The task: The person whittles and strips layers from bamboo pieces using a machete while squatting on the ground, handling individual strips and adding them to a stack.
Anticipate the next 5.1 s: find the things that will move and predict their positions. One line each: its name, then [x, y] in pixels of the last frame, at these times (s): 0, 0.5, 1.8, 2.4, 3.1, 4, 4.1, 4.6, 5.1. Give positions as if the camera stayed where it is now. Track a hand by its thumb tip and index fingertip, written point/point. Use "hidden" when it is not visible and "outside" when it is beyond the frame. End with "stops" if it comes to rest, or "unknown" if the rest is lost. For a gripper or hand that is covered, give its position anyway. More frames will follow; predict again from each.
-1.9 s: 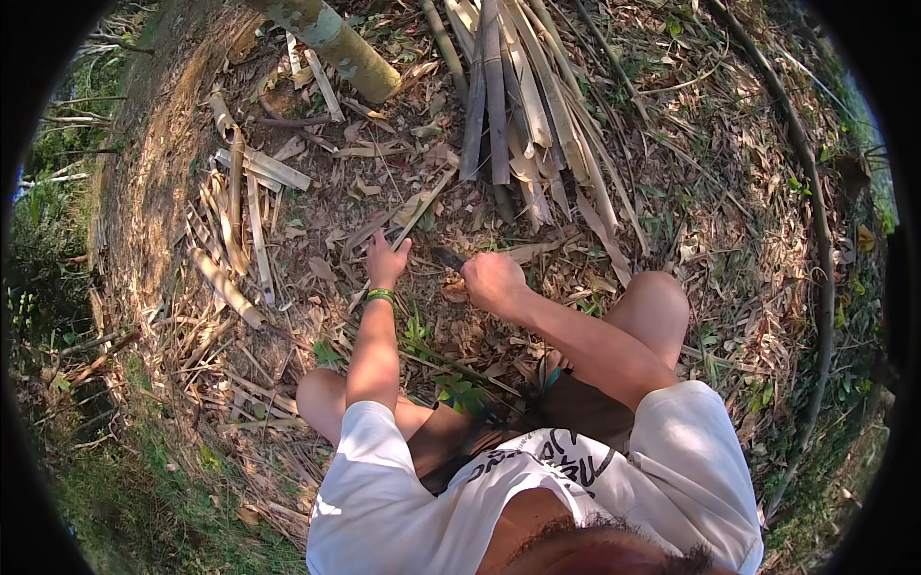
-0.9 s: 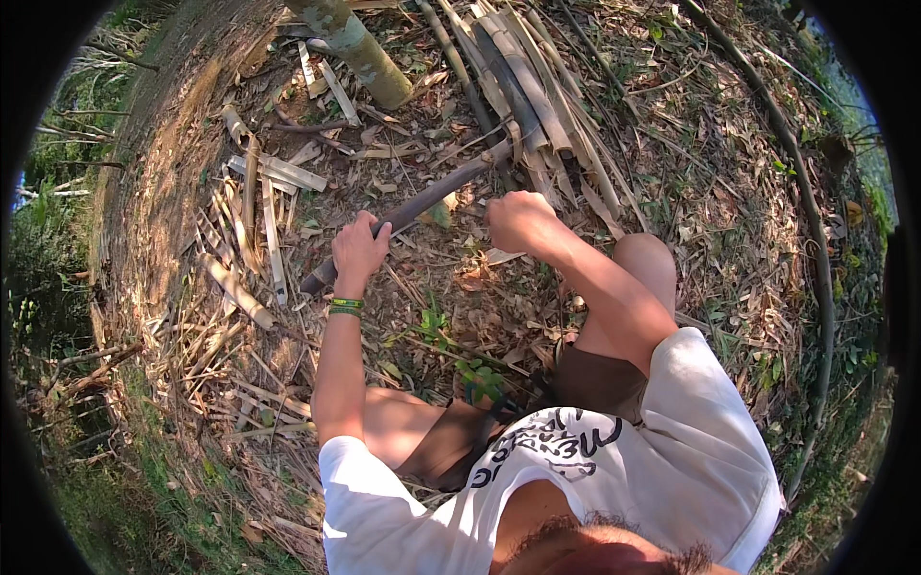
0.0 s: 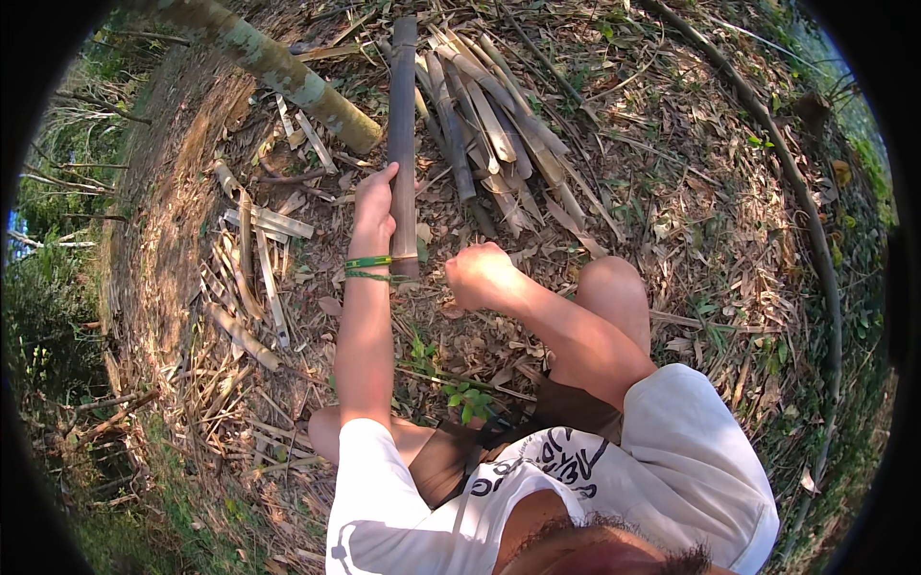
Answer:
machete with wooden handle: hidden hidden [392, 248] [369, 246] hidden [385, 251] [385, 252] [375, 250] [376, 248]
dark gray bamboo slat: [403, 148] [476, 120] stops
long pale bamboo slat: [269, 287] [269, 287] [269, 287] [262, 275] [321, 175] [461, 101] stops
flat pale bamboo slat with gray back: [278, 221] [278, 221] [278, 221] [278, 221] [278, 221] [278, 221] [278, 221] [279, 228] [294, 231]
left hand: [389, 163]/[404, 170] [414, 165]/[411, 167] [293, 354]/[284, 356] [289, 307]/[273, 309] [304, 195]/[318, 180] [333, 192]/[330, 190] [311, 216]/[306, 220] [296, 217]/[274, 239] [294, 231]/[289, 245]
right hand: [471, 293]/[466, 288] [470, 287]/[467, 283] [407, 247]/[408, 242] [376, 247]/[380, 243] [380, 256]/[384, 256] [396, 266]/[400, 267] [396, 263]/[402, 262] [387, 263]/[388, 254] [382, 266]/[383, 256]

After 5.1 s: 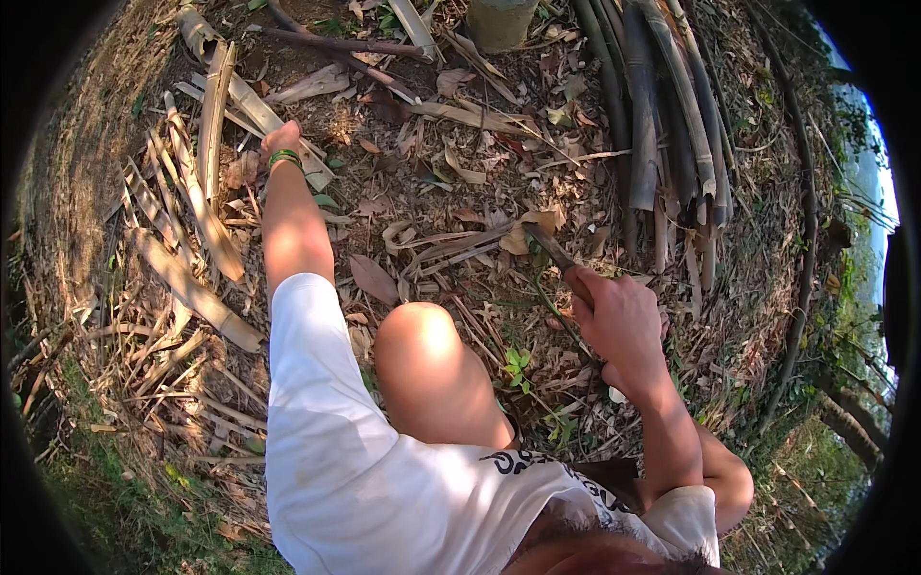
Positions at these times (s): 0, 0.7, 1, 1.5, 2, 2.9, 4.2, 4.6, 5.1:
flat pale bamboo slat with gray back: [272, 125] [291, 162] [323, 182] [507, 183] [696, 149] [681, 83] [681, 83] [681, 83] hidden
bunch of narrow bamboo slats: [237, 118] [237, 118] [237, 118] [237, 118] [237, 118] [237, 118] [327, 155] [689, 234] [704, 105]
left hand: [273, 126]/[256, 146] [322, 163]/[317, 165] [361, 188]/[358, 190] [525, 244]/[510, 220] [716, 197]/[675, 139] [374, 130]/[351, 128] [335, 122]/[337, 136] [687, 270]/[694, 279] [737, 135]/[715, 125]
right hand: [576, 298]/[574, 280] [576, 285]/[571, 278] [581, 274]/[582, 270] [582, 296]/[581, 286] [584, 299]/[582, 295] [586, 311]/[583, 294] [593, 286]/[589, 275] [587, 298]/[583, 295] [584, 306]/[581, 304]

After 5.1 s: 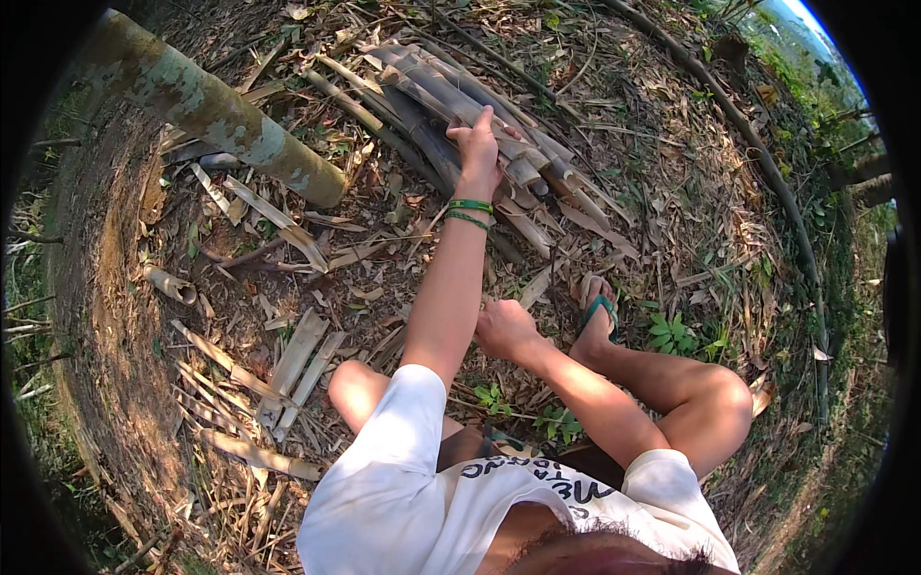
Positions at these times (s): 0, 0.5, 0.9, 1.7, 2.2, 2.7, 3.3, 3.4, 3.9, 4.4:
bunch of narrow bamboo slats: [460, 115] [442, 110] [449, 108] stops
narrow split bamboo slat: [309, 384] [309, 384] [309, 384] [309, 384] [309, 384] [305, 393] [299, 265] [291, 204] [405, 137] [405, 160]
left hand: [485, 113]/[476, 121] [503, 145]/[479, 127] [727, 477]/[770, 460] outside [569, 501]/[593, 477] [341, 341]/[333, 334] [293, 212]/[268, 221] [281, 158]/[251, 178] [456, 181]/[440, 169] [433, 227]/[423, 203]
right hand: [482, 331]/[481, 330] [481, 330]/[473, 325] [482, 328]/[472, 312] [481, 325]/[468, 306] [484, 323]/[471, 305] [476, 327]/[466, 315] [480, 327]/[473, 323] stops

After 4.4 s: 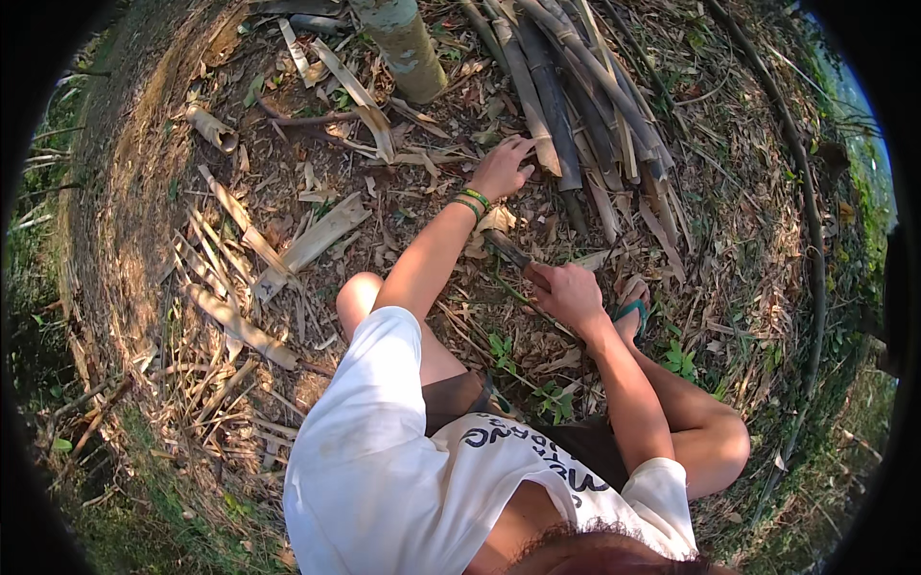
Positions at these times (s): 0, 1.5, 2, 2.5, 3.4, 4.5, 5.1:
wide curved bamboo slat: [312, 243] outside [532, 72] [549, 83] [529, 84] stops
thin pale bamboo strip: hidden hidden [665, 93] [665, 93] [665, 93] [638, 80] [595, 72]
left hand: [522, 166]/[523, 139] outside [526, 118]/[514, 90] [562, 140]/[562, 108] [563, 138]/[522, 133] [640, 118]/[630, 121] [585, 137]/[566, 120]
right hand: [537, 285]/[532, 271] [539, 283]/[531, 274] [542, 290]/[532, 278] [540, 289]/[532, 278] [535, 287]/[529, 275] [539, 298]/[541, 297] [543, 294]/[537, 284]

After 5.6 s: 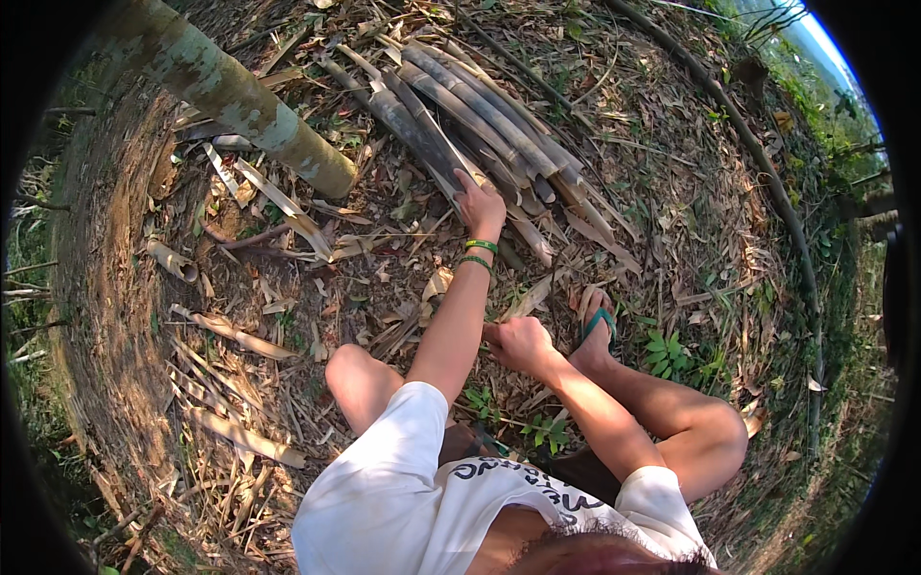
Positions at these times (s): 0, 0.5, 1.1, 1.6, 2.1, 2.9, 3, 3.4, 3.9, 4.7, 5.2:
machete with wooden handle: [485, 331] [460, 316] [445, 318] [435, 318] [440, 321] [432, 324] [432, 326] [437, 316] [427, 325] [431, 321] [443, 318]
curved reddish-brown stick: [255, 239] [255, 239] [255, 239] [257, 242] [252, 244] [228, 403] [235, 429] [243, 444] [232, 446] [243, 448] [256, 446]
thin dark brown stick: hidden [267, 255] [259, 255] [254, 255] [250, 252] [237, 424] [242, 449] [241, 442] [258, 429] [256, 430] [277, 436]
left hand: [486, 183]/[457, 171] [392, 220]/[384, 239] [292, 224]/[283, 233] [290, 226]/[276, 261] [301, 236]/[276, 261] [296, 438]/[289, 444] [300, 457]/[293, 465] [281, 445]/[275, 461] [287, 427]/[268, 456] [302, 432]/[281, 461] [324, 438]/[294, 461]
right hand: [498, 343]/[489, 332] [486, 338]/[479, 322] [473, 345]/[466, 326] [471, 350]/[458, 327] [472, 360]/[466, 334] [459, 342]/[452, 324] [460, 341]/[454, 320] [457, 327]/[450, 306] [446, 333]/[442, 310] [454, 330]/[450, 310] [461, 326]/[454, 300]

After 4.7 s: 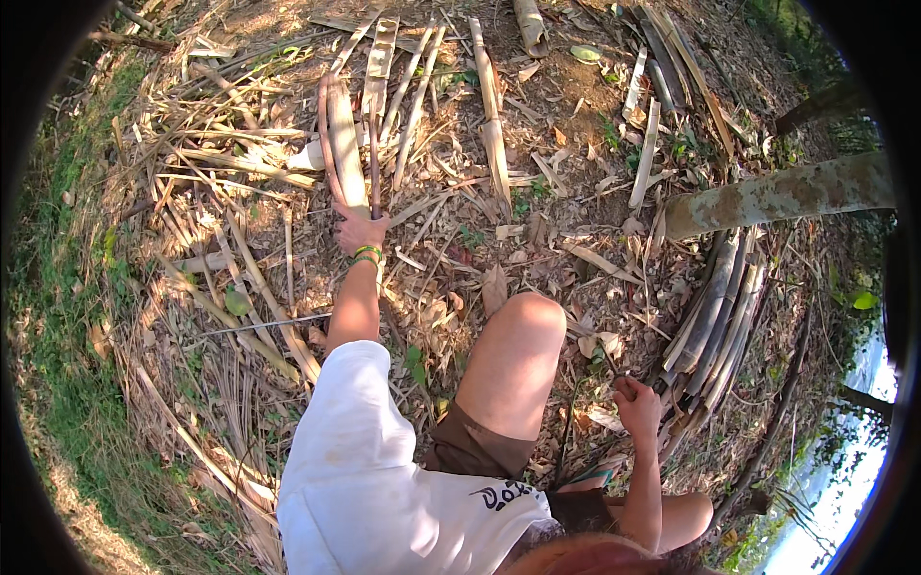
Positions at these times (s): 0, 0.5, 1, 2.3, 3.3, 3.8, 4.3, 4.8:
curved reddish-brown stick: [325, 141] [330, 161] [316, 169] [126, 195] [170, 211] stops
thin dark brown stick: [374, 161] [376, 189] [373, 186] [305, 350] [354, 289] [354, 289] hidden hidden
thick tan bamboo piece: [345, 151] [348, 167] [346, 173] [159, 178] [215, 132] stops
left hand: [385, 221]/[331, 202] [388, 253]/[339, 220] [380, 264]/[328, 233] [174, 258]/[164, 227] [406, 337]/[390, 337] [403, 334]/[392, 329] [226, 311]/[216, 310] [333, 368]/[312, 373]
right hand: [619, 394]/[627, 381] [617, 395]/[629, 378] [620, 391]/[629, 377] [617, 393]/[629, 377] [616, 384]/[628, 369] [620, 381]/[632, 365] [622, 382]/[631, 367] [627, 377]/[638, 361]

